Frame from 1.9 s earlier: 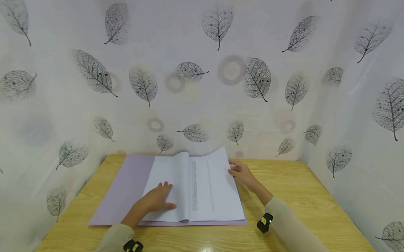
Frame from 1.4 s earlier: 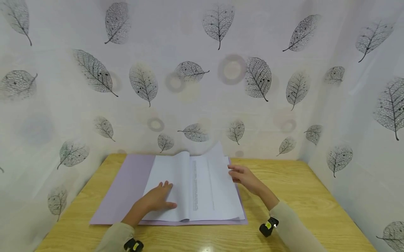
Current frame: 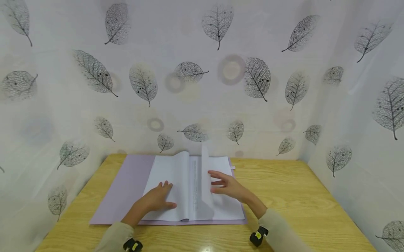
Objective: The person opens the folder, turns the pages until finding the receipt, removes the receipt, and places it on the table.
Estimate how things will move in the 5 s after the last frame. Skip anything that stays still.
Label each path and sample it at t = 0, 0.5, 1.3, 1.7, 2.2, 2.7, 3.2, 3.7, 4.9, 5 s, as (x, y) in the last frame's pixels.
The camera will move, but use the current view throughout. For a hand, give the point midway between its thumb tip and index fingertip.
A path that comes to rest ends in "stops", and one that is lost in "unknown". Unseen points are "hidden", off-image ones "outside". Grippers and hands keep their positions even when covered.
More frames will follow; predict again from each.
white printed page: (206, 182) (199, 183) (196, 183) (196, 183) (192, 183) (186, 182) (180, 183) (175, 184) (170, 186) (170, 186)
right hand: (209, 181) (203, 185) (200, 186) (198, 186) (196, 186) (196, 181) (196, 180) (204, 175) (228, 170) (229, 171)

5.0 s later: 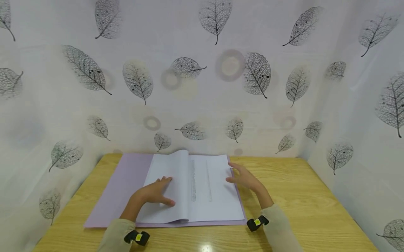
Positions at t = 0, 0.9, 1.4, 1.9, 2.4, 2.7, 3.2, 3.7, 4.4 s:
right hand: (228, 171) (227, 174) (229, 168) (230, 166) (232, 165) (231, 165) (228, 167) (222, 170) (211, 174)

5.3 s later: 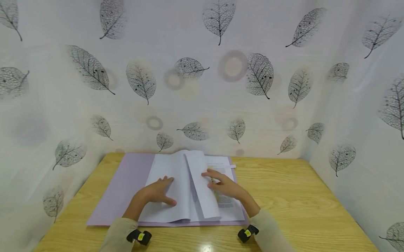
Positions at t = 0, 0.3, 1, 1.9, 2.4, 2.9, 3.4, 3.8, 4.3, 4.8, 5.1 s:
white printed page: (203, 183) (201, 184) (199, 184) (192, 184) (181, 182) (175, 182) (172, 185) (169, 187) stops
right hand: (205, 180) (203, 182) (200, 183) (198, 182) (195, 181) (192, 183) (192, 183) (198, 175) (206, 164) (208, 168) (207, 169)

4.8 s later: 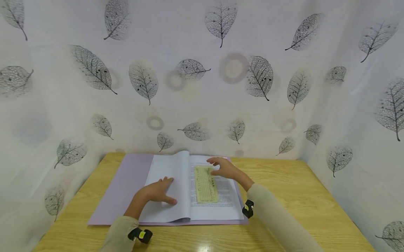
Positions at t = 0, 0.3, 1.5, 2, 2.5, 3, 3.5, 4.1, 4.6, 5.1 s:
pale yellow paper receipt: (206, 184) (206, 184) (207, 183) (206, 183) (206, 187) (207, 190) (211, 187) (220, 178) (233, 167) (254, 165)
right hand: (208, 167) (207, 169) (205, 173) (206, 173) (208, 172) (212, 172) (219, 169) (232, 163) (250, 158) (271, 160)

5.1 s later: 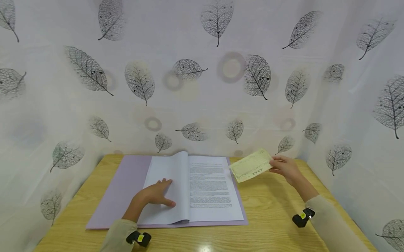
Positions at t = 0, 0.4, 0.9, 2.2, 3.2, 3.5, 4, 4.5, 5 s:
pale yellow paper receipt: (252, 166) (261, 167) (264, 171) (264, 179) (261, 180) stops
right hand: (270, 160) (279, 165) (283, 170) (283, 180) (280, 183) stops

